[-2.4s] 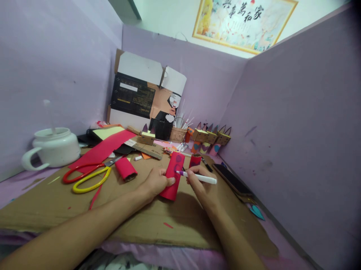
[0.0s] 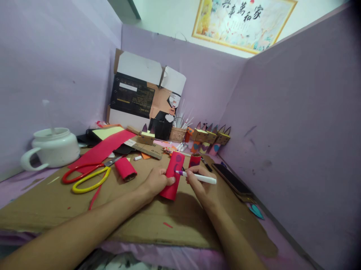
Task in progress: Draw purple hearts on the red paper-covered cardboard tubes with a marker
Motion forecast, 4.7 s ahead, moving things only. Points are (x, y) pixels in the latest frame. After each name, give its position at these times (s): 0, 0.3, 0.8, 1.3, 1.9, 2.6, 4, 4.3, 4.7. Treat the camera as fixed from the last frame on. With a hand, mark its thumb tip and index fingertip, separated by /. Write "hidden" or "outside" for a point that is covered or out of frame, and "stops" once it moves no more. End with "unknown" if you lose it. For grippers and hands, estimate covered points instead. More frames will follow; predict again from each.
left hand: (175, 181)/(177, 179) (177, 181)/(177, 180) (177, 181)/(177, 179) (177, 181)/(178, 178) (176, 180)/(177, 179) (177, 180)/(178, 178) (179, 180)/(178, 171) stops
right hand: (188, 172)/(186, 176) (194, 167)/(191, 172) (191, 168)/(189, 171) (189, 170)/(187, 176) (193, 167)/(191, 171) (190, 170)/(188, 174) stops

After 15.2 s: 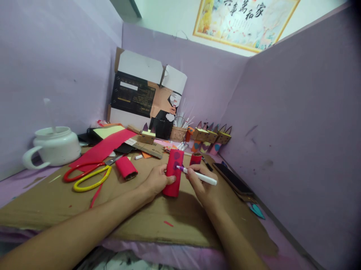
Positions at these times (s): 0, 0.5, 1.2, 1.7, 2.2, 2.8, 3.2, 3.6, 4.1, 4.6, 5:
long red paper-covered cardboard tube: (174, 173) (174, 173) (174, 173) (174, 173) (173, 172) (183, 173) (182, 170) (176, 167) stops
white marker with purple tip: (197, 175) (200, 175) (201, 175) (200, 175) (207, 169) (200, 165) (199, 163) (208, 173) (205, 176) (203, 175) (202, 176)
left hand: (179, 179)/(178, 171) (179, 179)/(179, 170) (180, 179)/(179, 170) (180, 179)/(179, 170) (181, 177)/(179, 169) (189, 183)/(185, 176) (189, 187)/(181, 183) (184, 183)/(177, 180) (186, 183)/(179, 181) (183, 185)/(179, 181) (182, 184)/(180, 182)
right hand: (189, 169)/(186, 171) (191, 170)/(189, 174) (193, 168)/(190, 172) (191, 169)/(189, 173) (200, 164)/(196, 160) (188, 169)/(192, 158) (190, 164)/(193, 153) (205, 166)/(197, 166) (199, 169)/(194, 174) (197, 169)/(192, 173) (196, 169)/(191, 174)

